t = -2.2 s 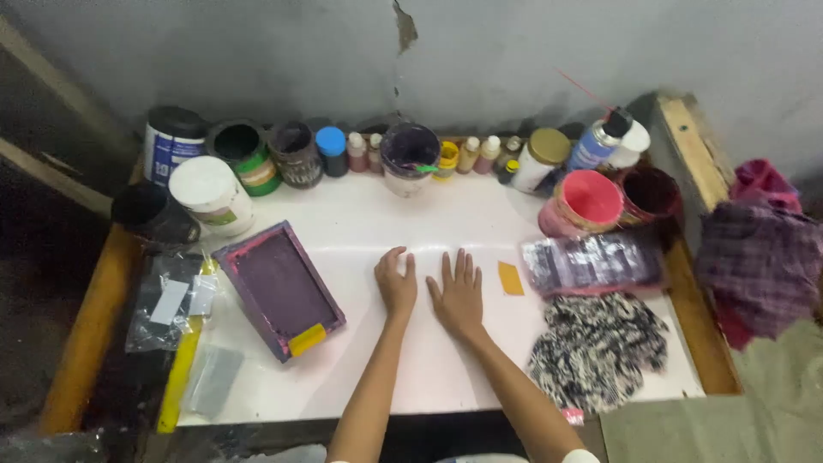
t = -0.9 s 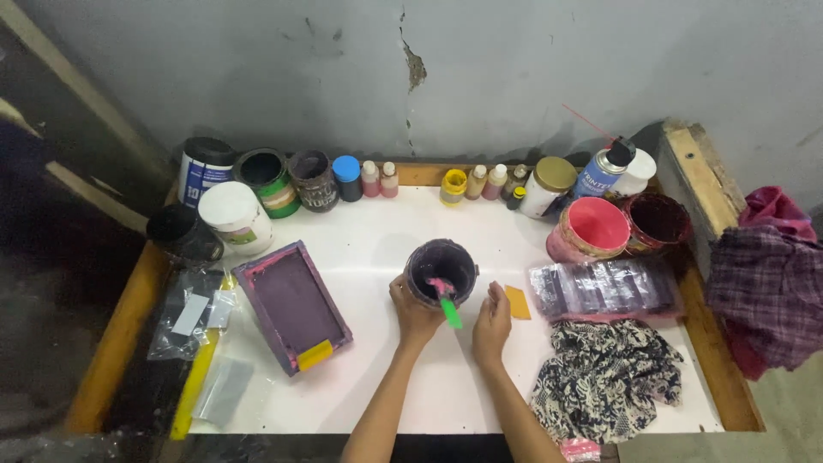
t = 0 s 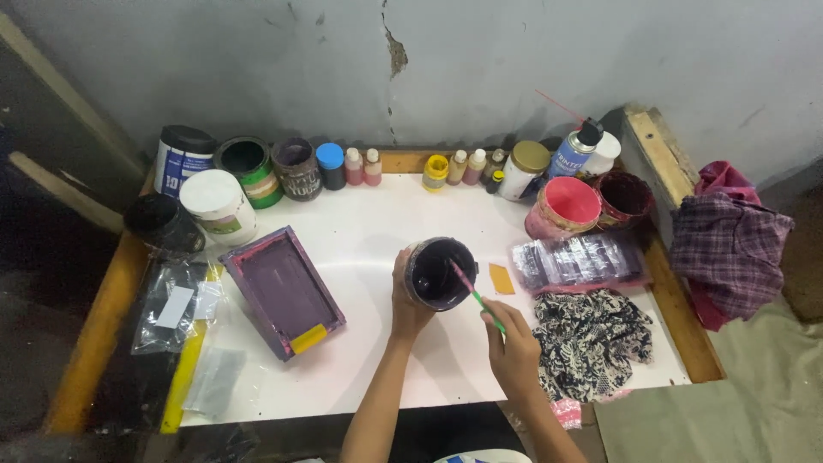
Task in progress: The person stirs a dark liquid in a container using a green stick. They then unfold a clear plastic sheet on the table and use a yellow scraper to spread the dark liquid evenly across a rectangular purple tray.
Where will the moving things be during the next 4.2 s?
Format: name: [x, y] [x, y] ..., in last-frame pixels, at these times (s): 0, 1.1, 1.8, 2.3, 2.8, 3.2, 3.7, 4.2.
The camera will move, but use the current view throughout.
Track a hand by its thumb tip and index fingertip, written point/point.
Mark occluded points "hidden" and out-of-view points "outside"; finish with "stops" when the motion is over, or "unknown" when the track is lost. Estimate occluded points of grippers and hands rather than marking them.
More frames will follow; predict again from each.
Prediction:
green-handled spatula: [473, 292] [471, 295] [470, 307] [473, 304] [473, 298] [479, 303] [492, 311] [496, 310]
left hand: [446, 285]/[405, 255] [457, 297]/[425, 263] [451, 291]/[427, 262] [456, 302]/[420, 256] [460, 297]/[423, 257] [461, 302]/[422, 257] [456, 300]/[412, 254] [457, 296]/[412, 255]
right hand: [484, 318]/[484, 301] [474, 318]/[471, 304] [479, 332]/[476, 315] [503, 304]/[489, 302] [510, 316]/[495, 310] [522, 323]/[505, 314] [527, 340]/[518, 323] [532, 347]/[521, 328]

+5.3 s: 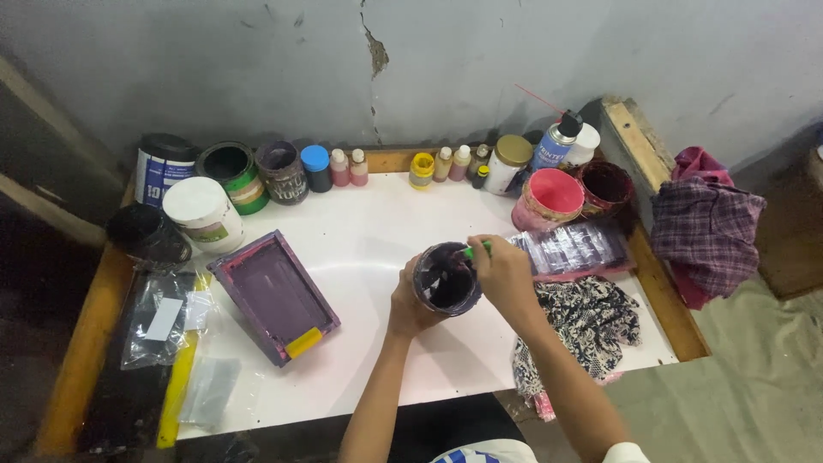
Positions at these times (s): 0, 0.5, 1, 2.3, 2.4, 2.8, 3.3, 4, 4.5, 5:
green-handled spatula: [464, 255] [474, 271] [451, 272] [475, 278] [479, 284] [480, 293] [457, 319] [479, 286] stops
left hand: [461, 302]/[422, 257] [452, 305]/[414, 254] [458, 302]/[423, 257] [455, 289]/[422, 256] [450, 285]/[427, 259] [454, 292]/[422, 257] [449, 299]/[414, 259] [449, 287]/[421, 257] stops
right hand: [474, 240]/[471, 244] [486, 266]/[482, 265] [449, 267]/[447, 268] [492, 296]/[483, 288] [496, 300]/[491, 290] [497, 309]/[493, 304] [474, 349]/[467, 334] [493, 304]/[489, 297] [487, 301]/[484, 291] [485, 301]/[481, 290]

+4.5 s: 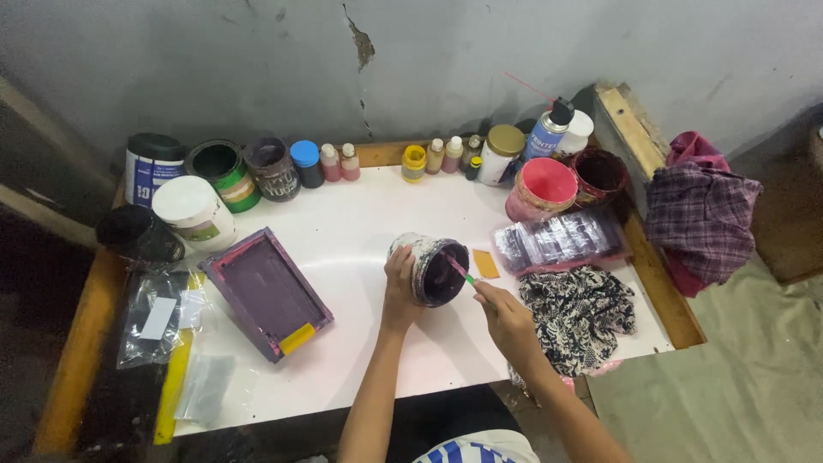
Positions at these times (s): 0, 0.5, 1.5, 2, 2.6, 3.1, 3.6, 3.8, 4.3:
green-handled spatula: [465, 274] [462, 274] [459, 291] [454, 292] [457, 282] [453, 265] [459, 272] [463, 258] [428, 264]
left hand: [437, 282]/[413, 254] [435, 281]/[411, 253] [432, 276]/[403, 251] [440, 284]/[398, 253] [434, 284]/[382, 248] [435, 276]/[394, 250] stops
right hand: [474, 294]/[470, 284] [472, 293]/[468, 283] [496, 290]/[479, 292] [489, 294]/[474, 295] [483, 297]/[475, 287] [467, 270]/[461, 270] [474, 270]/[470, 274] [477, 253]/[475, 257] [434, 266]/[432, 260]

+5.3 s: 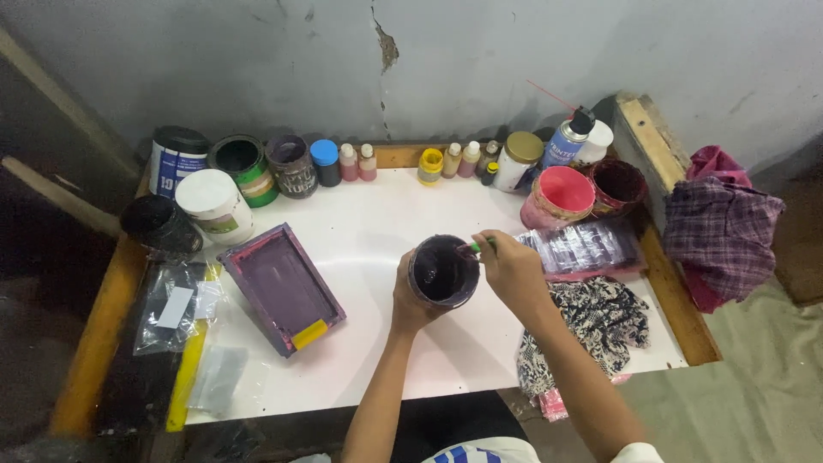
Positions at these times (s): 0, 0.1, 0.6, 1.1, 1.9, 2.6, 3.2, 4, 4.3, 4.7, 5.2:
white tub of dark purple ink: [442, 271] [443, 274] [444, 269] [443, 267] [445, 269] [432, 256] [429, 253] [426, 249] [428, 247] [431, 247] [435, 254]
green-handled spatula: [469, 250] [459, 252] [472, 252] [446, 293] [469, 276] [457, 279] [463, 277] [471, 275] stops
left hand: [462, 297]/[416, 251] [463, 302]/[417, 254] [459, 292]/[412, 250] [461, 289]/[414, 251] [454, 286]/[418, 251] [443, 275]/[403, 237] stops
right hand: [478, 240]/[477, 243] [460, 245]/[460, 245] [478, 247]/[480, 247] [461, 307]/[449, 304] [477, 294]/[472, 288] [489, 285]/[474, 282] [503, 290]/[489, 288] [505, 302]/[496, 288] stops

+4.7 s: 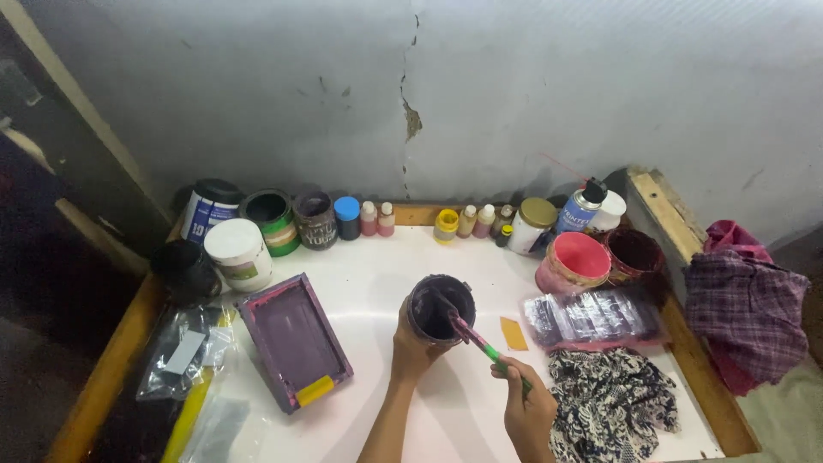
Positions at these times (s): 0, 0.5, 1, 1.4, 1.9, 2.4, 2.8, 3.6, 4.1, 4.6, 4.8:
white tub of dark purple ink: [441, 310] [444, 318] [454, 329] [454, 329] [458, 329] [461, 331] [458, 332] [447, 318] stops
green-handled spatula: [478, 341] [483, 343] [467, 341] [474, 331] [478, 329] [485, 336] [474, 353] [474, 346] [487, 342] [493, 340] [495, 340]
left hand: [457, 342]/[410, 296] [454, 338]/[411, 301] [460, 342]/[424, 306] [456, 342]/[425, 308] [460, 345]/[431, 309] [457, 345]/[439, 315] [459, 348]/[431, 309] [469, 342]/[419, 306] stops
right hand: [513, 368]/[501, 357] [515, 372]/[507, 357] [473, 366]/[473, 352] [484, 352]/[482, 340] [488, 359]/[483, 339] [494, 358]/[496, 345] [495, 358]/[487, 354] [512, 366]/[497, 363] [535, 370]/[520, 363] stops

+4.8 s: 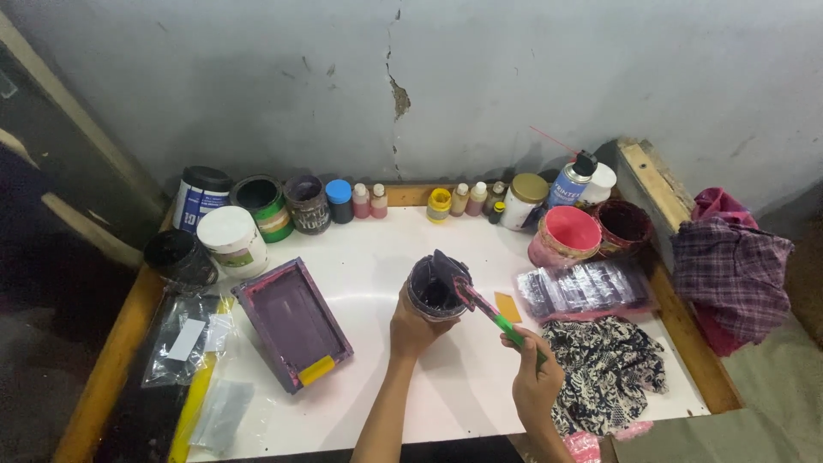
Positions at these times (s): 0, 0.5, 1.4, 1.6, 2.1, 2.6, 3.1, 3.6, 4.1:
white tub of dark purple ink: [438, 289] [439, 289] [440, 289] [440, 286] [419, 230] [416, 212] stops
green-handled spatula: [489, 310] [484, 312] [473, 301] [468, 296] [435, 239] [422, 219] stops
black-and-white patterned cloth: [602, 374] [602, 374] [602, 374] [602, 374] [593, 375] [550, 369] [508, 360] stops
left hand: [458, 319]/[416, 277] [459, 318]/[417, 277] [459, 321]/[417, 277] [460, 316]/[414, 278] [427, 257]/[418, 261] [466, 328]/[463, 321] [445, 332]/[448, 330] [453, 331]/[452, 346] [461, 340]/[459, 331]
right hand: [527, 341]/[516, 328] [516, 337]/[507, 326] [511, 309]/[501, 299] [525, 310]/[521, 301] [531, 366]/[541, 358] [495, 342]/[492, 350] [464, 345]/[454, 337] [462, 339]/[454, 341] [450, 334]/[451, 332]

